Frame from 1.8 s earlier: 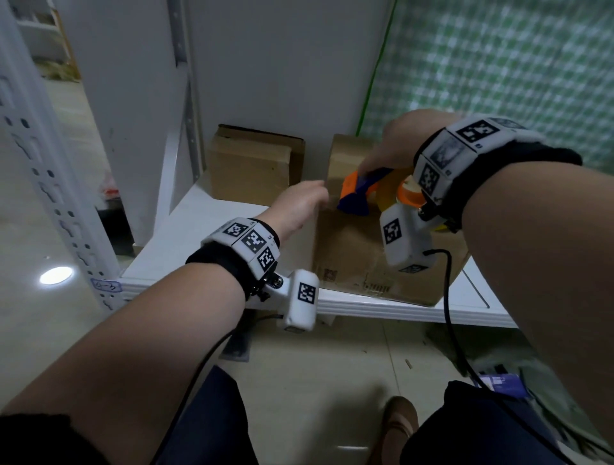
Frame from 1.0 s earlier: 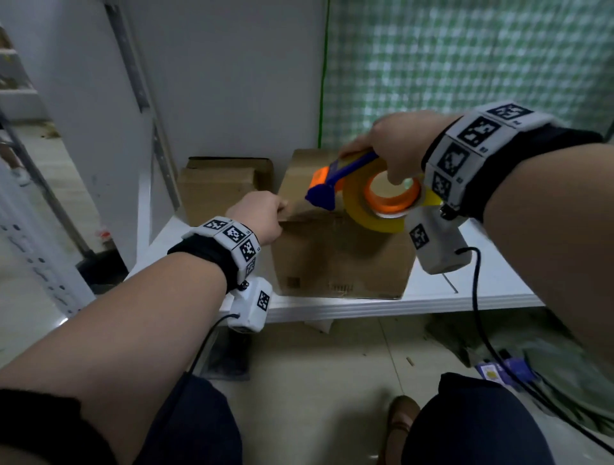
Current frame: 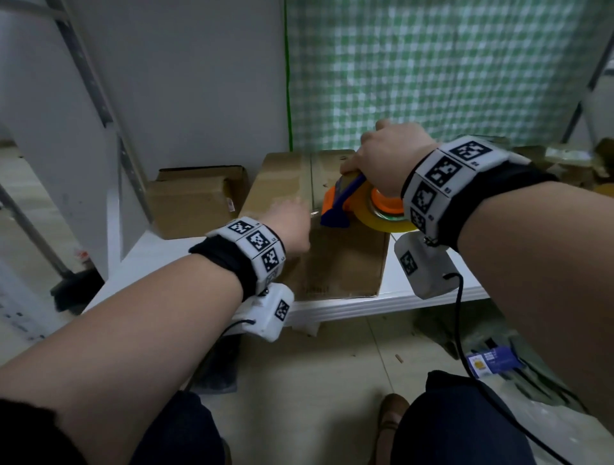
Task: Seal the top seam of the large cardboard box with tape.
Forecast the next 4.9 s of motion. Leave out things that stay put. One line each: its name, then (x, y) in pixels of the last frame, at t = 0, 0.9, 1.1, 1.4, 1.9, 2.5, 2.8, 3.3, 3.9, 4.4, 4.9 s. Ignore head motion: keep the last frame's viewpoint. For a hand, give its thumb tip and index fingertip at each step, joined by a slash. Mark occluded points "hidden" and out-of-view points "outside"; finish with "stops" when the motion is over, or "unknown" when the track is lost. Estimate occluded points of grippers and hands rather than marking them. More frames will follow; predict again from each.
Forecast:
orange and blue tape dispenser: (376, 200) (336, 206) (357, 201) (403, 208) (400, 222) (404, 214) (404, 219) (398, 227) (378, 239) (413, 258) (414, 270)
left hand: (303, 238)/(303, 218) (272, 234)/(287, 211) (272, 230)/(284, 213) (267, 230)/(293, 199) (269, 231)/(292, 202) (317, 230)/(322, 209) (312, 234)/(318, 207) (324, 236)/(331, 198) (311, 236)/(315, 207) (312, 235)/(314, 194) (319, 238)/(312, 199)
right hand: (374, 171)/(345, 167) (336, 173)/(312, 172) (366, 170)/(321, 160) (419, 177)/(372, 158) (416, 198)/(374, 173) (420, 189)/(378, 161) (420, 200)/(376, 171) (418, 209)/(379, 177) (395, 230)/(368, 189) (430, 253)/(408, 209) (432, 262)/(404, 225)

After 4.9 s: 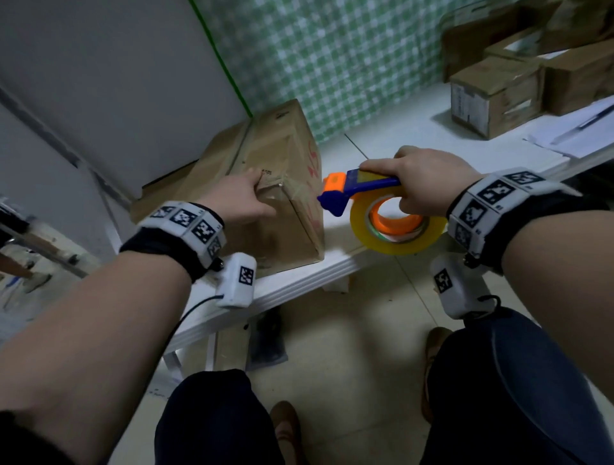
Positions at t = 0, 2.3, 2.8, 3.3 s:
orange and blue tape dispenser: (387, 209) (357, 205) (346, 243) (353, 237)
right hand: (404, 193)/(361, 162) (359, 182)/(348, 174) (352, 245)/(341, 206) (320, 214)/(356, 224)

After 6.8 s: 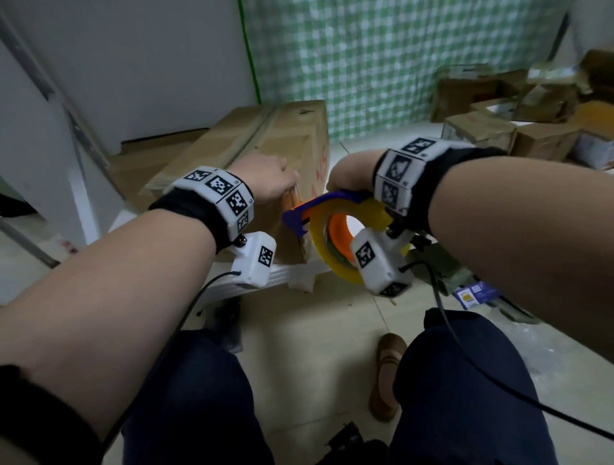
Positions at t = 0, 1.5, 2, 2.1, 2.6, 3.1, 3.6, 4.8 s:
orange and blue tape dispenser: (339, 230) (359, 298) (358, 221) (360, 212) (340, 207) (354, 221) stops
left hand: (297, 172)/(278, 174) (295, 181)/(280, 178) (303, 184)/(287, 161) (302, 202)/(294, 154) (292, 204)/(302, 153) (310, 188)/(315, 150) (302, 171)/(309, 166) (295, 176)/(308, 168)
right hand: (331, 185)/(337, 192) (335, 287)/(341, 273) (334, 206)/(340, 195) (344, 193)/(343, 179) (334, 223)/(334, 197) (335, 188)/(324, 157) (316, 190)/(309, 157) (301, 187)/(315, 168)

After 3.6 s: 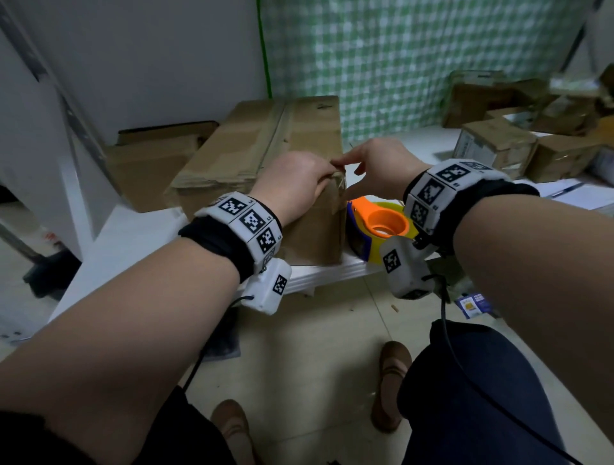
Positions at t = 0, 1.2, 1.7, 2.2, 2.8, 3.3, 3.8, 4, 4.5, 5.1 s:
left hand: (330, 175)/(336, 170) (324, 181)/(336, 172) (213, 205)/(228, 155) (173, 211)/(211, 171) (202, 219)/(209, 166) (204, 194)/(212, 163) (205, 195)/(215, 169) (209, 195)/(200, 188) (198, 186)/(189, 192) (197, 191)/(188, 192)
right hand: (342, 197)/(334, 159) (326, 192)/(339, 171) (330, 200)/(343, 166) (236, 203)/(239, 170) (202, 174)/(230, 178) (202, 179)/(228, 177) (202, 183)/(226, 177) (203, 182)/(227, 176) (200, 181)/(228, 181) (200, 195)/(229, 183)

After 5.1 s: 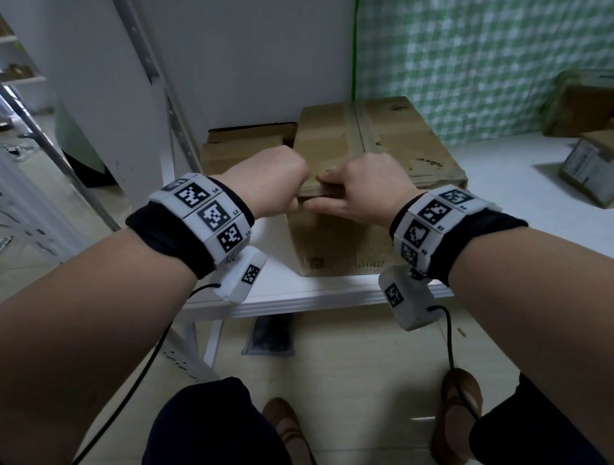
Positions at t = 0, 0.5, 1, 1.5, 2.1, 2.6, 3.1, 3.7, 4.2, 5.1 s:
orange and blue tape dispenser: (487, 249) (487, 249) (487, 249) (487, 249) (487, 249) (487, 249) (487, 249) (487, 255) (520, 217) (520, 122)
large cardboard box with red lettering: (368, 185) (368, 185) (368, 185) (368, 185) (368, 185) (368, 185) (368, 185) (366, 186) (395, 186) (408, 185)
left hand: (296, 194)/(292, 195) (337, 183)/(332, 162) (326, 205)/(327, 161) (389, 183)/(362, 153) (412, 192)/(366, 166) (418, 205)/(387, 153) (369, 190)/(344, 153) (325, 194)/(316, 166) (364, 194)/(346, 163) (355, 143)/(346, 136)
right hand: (304, 199)/(325, 187) (342, 184)/(337, 160) (341, 191)/(336, 156) (411, 160)/(408, 155) (415, 192)/(412, 155) (439, 191)/(431, 157) (453, 186)/(442, 158) (453, 245)/(464, 215) (503, 211)/(516, 195) (444, 179)/(459, 123)

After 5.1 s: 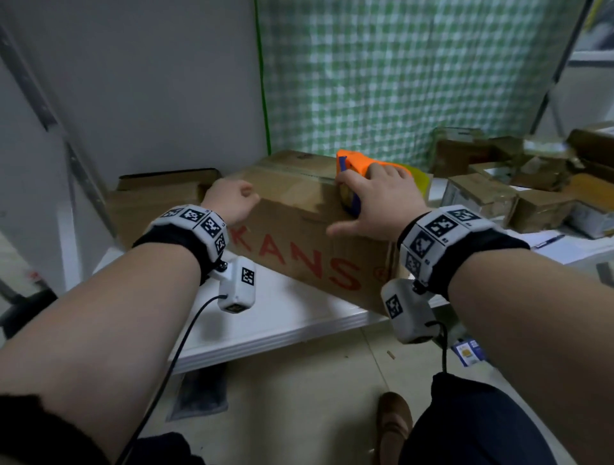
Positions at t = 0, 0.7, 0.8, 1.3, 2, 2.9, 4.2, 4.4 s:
orange and blue tape dispenser: (378, 179) (379, 161) (379, 161) (379, 161) (379, 161) (379, 161) (338, 154) (332, 145)
large cardboard box with red lettering: (312, 228) (320, 208) (320, 207) (365, 221) (360, 220) (317, 232) (321, 238) (321, 238)
left hand: (258, 193)/(252, 186) (249, 180)/(234, 172) (249, 179)/(233, 173) (299, 191)/(297, 202) (289, 179)/(273, 168) (264, 202)/(237, 225) (289, 144)/(279, 163) (292, 130)/(293, 145)
right hand: (331, 225)/(340, 177) (388, 199)/(354, 174) (392, 199)/(360, 178) (413, 200)/(409, 182) (362, 194)/(397, 180) (339, 221)/(356, 193) (342, 170)/(347, 154) (329, 156)/(339, 141)

